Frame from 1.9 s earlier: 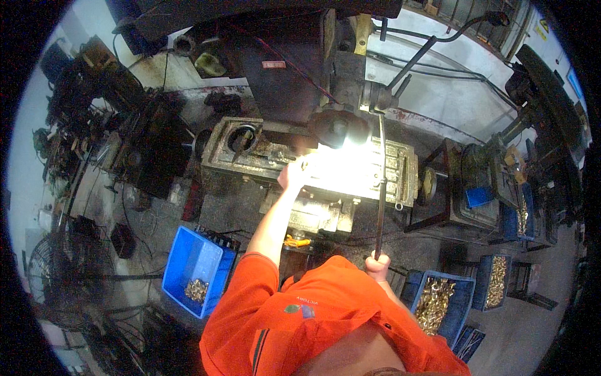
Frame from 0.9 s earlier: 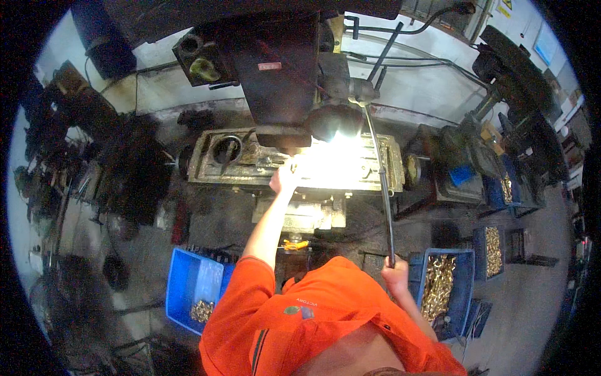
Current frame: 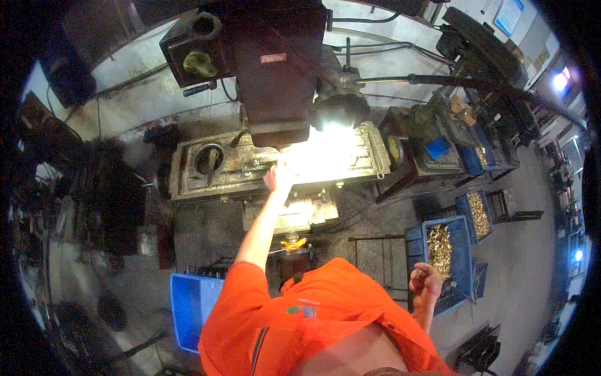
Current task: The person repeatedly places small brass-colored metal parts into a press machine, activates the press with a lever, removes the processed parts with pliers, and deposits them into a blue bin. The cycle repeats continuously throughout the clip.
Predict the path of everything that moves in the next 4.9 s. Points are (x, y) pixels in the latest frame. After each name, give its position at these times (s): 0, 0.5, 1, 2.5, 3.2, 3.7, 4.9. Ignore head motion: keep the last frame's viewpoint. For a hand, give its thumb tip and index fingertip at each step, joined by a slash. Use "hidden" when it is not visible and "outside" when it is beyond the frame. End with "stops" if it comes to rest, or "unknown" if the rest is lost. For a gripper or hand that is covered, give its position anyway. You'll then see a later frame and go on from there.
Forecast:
yellow-handled hand tool: (291, 245) (291, 245) (291, 245) (336, 238) (318, 193) (329, 246) (290, 246)
small brass part: (284, 163) (371, 232) (296, 223) (314, 239) (264, 220) (291, 224) hidden
left hand: (289, 164)/(284, 162) (369, 238)/(368, 230) (295, 229)/(297, 227) (319, 240)/(316, 232) (266, 222)/(268, 218) (295, 229)/(296, 219) (199, 296)/(195, 295)
right hand: (423, 279)/(418, 265) (378, 242)/(369, 231) (427, 270)/(427, 269) (348, 252)/(344, 243) (329, 210)/(323, 200) (348, 252)/(350, 249) (348, 243)/(341, 240)

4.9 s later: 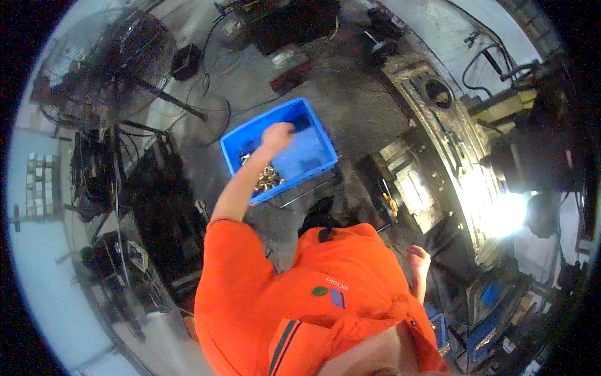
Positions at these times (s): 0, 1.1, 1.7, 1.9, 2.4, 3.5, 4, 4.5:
long black machine lever: (565, 286) (565, 286) (565, 286) (565, 286) (565, 286) (565, 286) (565, 286) (543, 289)
small brass part: hidden (253, 160) (394, 194) (413, 222) (432, 235) (461, 166) stops
left hand: (294, 136)/(291, 132) (243, 167)/(247, 163) (393, 200)/(398, 198) (412, 225)/(416, 224) (430, 241)/(435, 234) (462, 174)/(459, 169) (457, 173)/(447, 164) (462, 173)/(450, 165)
right hand: (411, 256)/(411, 247) (394, 259)/(394, 250) (402, 219)/(398, 204) (414, 240)/(415, 225) (430, 245)/(432, 229) (420, 278)/(424, 271) (489, 315)/(505, 299) unknown

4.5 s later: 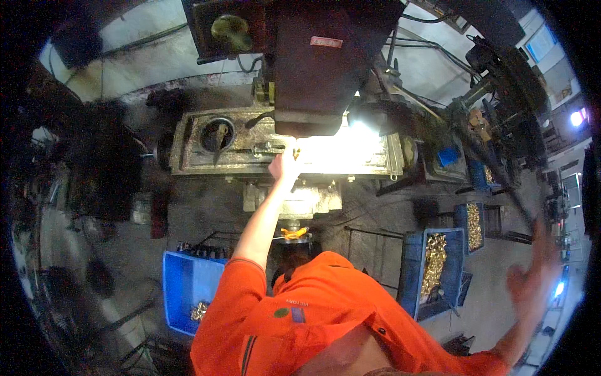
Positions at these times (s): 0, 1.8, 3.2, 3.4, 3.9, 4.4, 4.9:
long black machine lever: (474, 146) (385, 175) (380, 171) stops
right hand: (530, 270)/(543, 221) (383, 248)/(387, 250) (380, 239)/(382, 242) stops

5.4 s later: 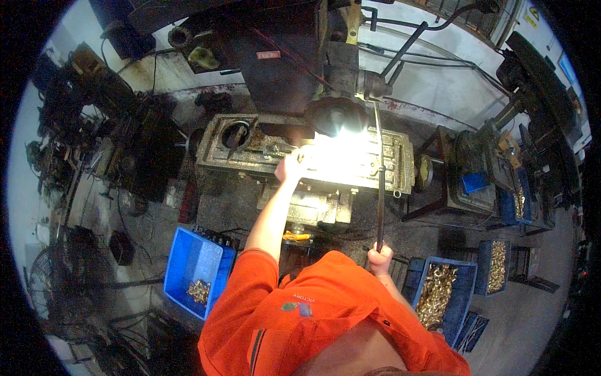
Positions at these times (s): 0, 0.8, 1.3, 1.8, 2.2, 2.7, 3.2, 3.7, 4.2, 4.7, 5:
long black machine lever: (381, 181) (381, 182) (381, 182) (381, 181) (381, 181) (380, 181) (377, 178) (391, 195) (469, 104) stops
small brass part: (300, 158) (301, 157) (300, 158) (300, 157) (300, 158) (300, 158) (301, 157) (296, 155) (302, 156) (302, 156) (338, 192)
left hand: (309, 159)/(295, 164) (309, 159)/(296, 164) (308, 160)/(295, 164) (308, 159)/(295, 164) (308, 159)/(295, 164) (309, 159)/(295, 164) (308, 160)/(296, 164) (308, 156)/(294, 168) (306, 161)/(301, 157) (309, 157)/(305, 155) (344, 197)/(340, 196)
right hand: (372, 251)/(378, 255) (372, 249)/(377, 254) (372, 249)/(376, 255) (372, 249)/(376, 254) (372, 249)/(376, 254) (372, 248)/(376, 253) (371, 244)/(373, 248) (381, 277)/(379, 273) (419, 299)/(407, 286) (409, 288)/(400, 277) (384, 261)/(378, 256)

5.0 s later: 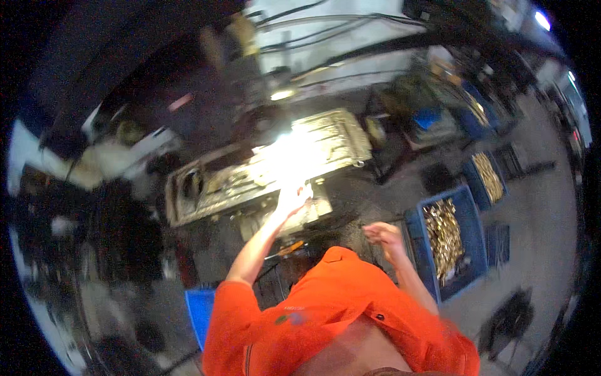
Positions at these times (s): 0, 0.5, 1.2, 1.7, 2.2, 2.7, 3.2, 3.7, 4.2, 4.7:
yellow-handled hand tool: (289, 248) (289, 248) (287, 251) (322, 239) (296, 193) (307, 233) (297, 247) (287, 250) stops
small brass part: (303, 191) (333, 222) (316, 234) (302, 243) (261, 237) (255, 238) hidden hidden hidden hidden
left hand: (310, 192)/(307, 194) (334, 223)/(334, 218) (281, 257)/(278, 253) (307, 244)/(304, 238) (265, 238)/(267, 235) (259, 238)/(259, 236) (291, 255)/(288, 249) (278, 253)/(275, 250) (226, 337)/(224, 336) (236, 333)/(230, 335)
right hand: (375, 227)/(368, 226) (377, 228)/(372, 221) (381, 233)/(377, 221) (339, 249)/(332, 242) (304, 205)/(312, 201) (313, 238)/(320, 235) (312, 250)/(300, 241) (351, 243)/(342, 238) (326, 247)/(318, 243) (328, 260)/(323, 254)

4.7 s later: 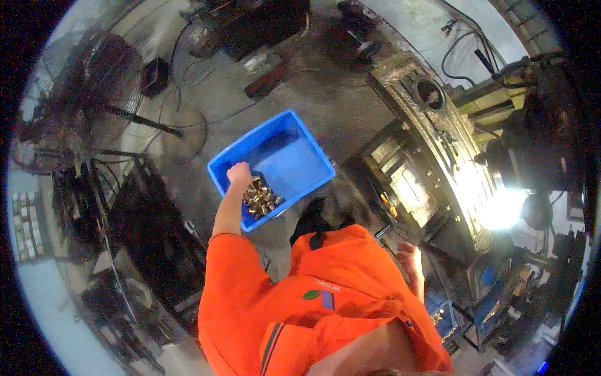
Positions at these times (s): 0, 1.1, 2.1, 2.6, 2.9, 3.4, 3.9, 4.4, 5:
long black machine lever: (559, 268) (559, 268) (559, 268) (559, 268) (559, 268) (549, 280) (493, 262) (483, 248) (476, 238)
small brass part: hidden (426, 242) (451, 159) (453, 157) (451, 163) (451, 166) (452, 167) (447, 161) (447, 160)
left hand: (254, 178)/(245, 171) (427, 231)/(428, 237) (451, 171)/(447, 165) (456, 165)/(450, 160) (454, 173)/(448, 160) (456, 175)/(447, 165) (457, 174)/(451, 163) (450, 169)/(438, 162) (452, 167)/(439, 160)
right hand: (401, 255)/(399, 245) (433, 254)/(432, 240) (433, 272)/(433, 266) (434, 280)/(436, 273) (480, 301)/(488, 290) unknown

